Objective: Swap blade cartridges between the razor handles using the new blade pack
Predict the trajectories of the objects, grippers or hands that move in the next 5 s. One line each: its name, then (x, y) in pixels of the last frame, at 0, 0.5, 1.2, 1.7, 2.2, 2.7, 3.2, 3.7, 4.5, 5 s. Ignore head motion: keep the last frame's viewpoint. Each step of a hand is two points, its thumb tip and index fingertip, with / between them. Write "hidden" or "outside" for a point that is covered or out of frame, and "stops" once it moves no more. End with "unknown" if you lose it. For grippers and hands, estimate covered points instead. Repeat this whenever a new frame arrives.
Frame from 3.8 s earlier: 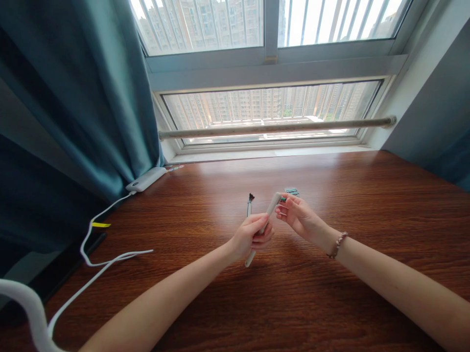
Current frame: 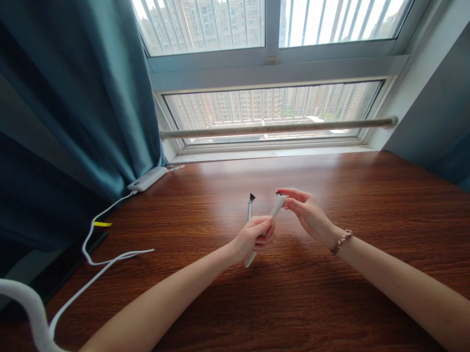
left hand: (272, 220)/(266, 236) (267, 214)/(262, 230) (266, 210)/(262, 227) (266, 210)/(262, 227) (269, 213)/(264, 230) (268, 211)/(264, 229) (271, 214)/(265, 231) (272, 216)/(266, 233) (275, 222)/(268, 239) (269, 212)/(264, 231)
right hand: (284, 200)/(280, 191) (282, 206)/(285, 182) (283, 206)/(286, 181) (285, 201)/(287, 181) (284, 201)/(284, 184) (286, 200)/(284, 186) (289, 194)/(287, 183) (286, 198)/(285, 184) (289, 195)/(289, 184) (283, 204)/(286, 187)

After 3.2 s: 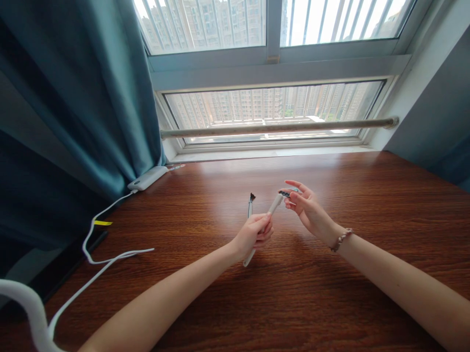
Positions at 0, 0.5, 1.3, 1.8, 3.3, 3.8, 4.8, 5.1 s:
right hand: (289, 194)/(287, 183) (286, 198)/(286, 184) (289, 195)/(290, 183) (284, 204)/(286, 186) (281, 214)/(286, 187) (284, 205)/(291, 182) (282, 211)/(291, 180) (284, 205)/(291, 178)

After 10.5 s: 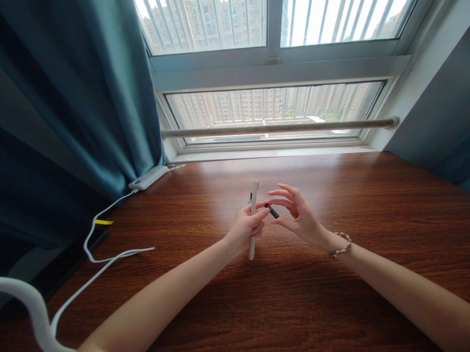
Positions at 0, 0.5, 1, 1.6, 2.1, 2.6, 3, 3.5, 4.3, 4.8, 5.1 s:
white toothbrush: (254, 220) (253, 219) (255, 221) (258, 223) (258, 226) (256, 223) (255, 221) (254, 220) (251, 217) (258, 222) (261, 229)
black and green razor cartridge: (272, 211) (271, 211) (272, 213) (279, 201) (279, 202) (272, 209) (272, 209) (270, 211) (270, 213) (275, 201) (277, 199)
left hand: (269, 209)/(271, 207) (272, 213)/(271, 214) (275, 216)/(275, 213) (260, 203)/(264, 223) (261, 204)/(258, 227) (272, 213)/(274, 209) (276, 219)/(275, 205) (272, 213)/(271, 216) (268, 210)/(268, 208) (262, 203)/(264, 223) (268, 208)/(262, 232)
right hand: (275, 224)/(281, 188) (272, 220)/(269, 205) (274, 217)/(269, 212) (280, 206)/(276, 201) (280, 206)/(275, 201) (276, 215)/(269, 206) (272, 220)/(269, 202) (273, 222)/(269, 201) (272, 217)/(267, 216) (277, 208)/(273, 204) (278, 207)/(274, 203)

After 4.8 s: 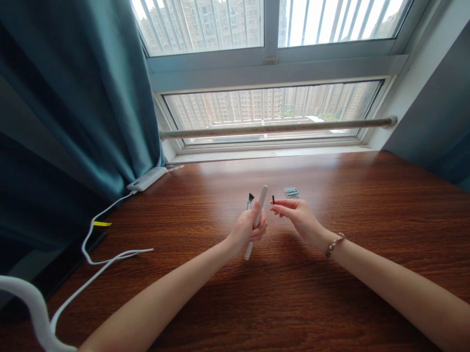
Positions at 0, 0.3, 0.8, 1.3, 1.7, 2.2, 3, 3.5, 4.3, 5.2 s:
white toothbrush: (256, 223) (259, 230) (255, 226) (257, 228) (257, 228) (257, 228) (258, 227) (254, 224) (254, 224) (269, 228)
black and green razor cartridge: (273, 201) (275, 199) (274, 202) (277, 199) (276, 200) (276, 199) (275, 201) (270, 210) (272, 216) (305, 182)
left hand: (260, 203)/(262, 224) (265, 209)/(260, 232) (259, 204)/(256, 228) (261, 206)/(257, 229) (262, 206)/(258, 230) (262, 206)/(258, 230) (262, 205)/(258, 230) (262, 205)/(270, 216) (270, 214)/(272, 215) (276, 210)/(275, 224)
right hand: (275, 208)/(271, 204) (276, 207)/(272, 203) (274, 209)/(271, 202) (279, 204)/(274, 200) (278, 205)/(273, 202) (279, 204)/(274, 201) (279, 205)/(273, 202) (275, 213)/(268, 209) (274, 219)/(267, 211) (301, 185)/(302, 182)

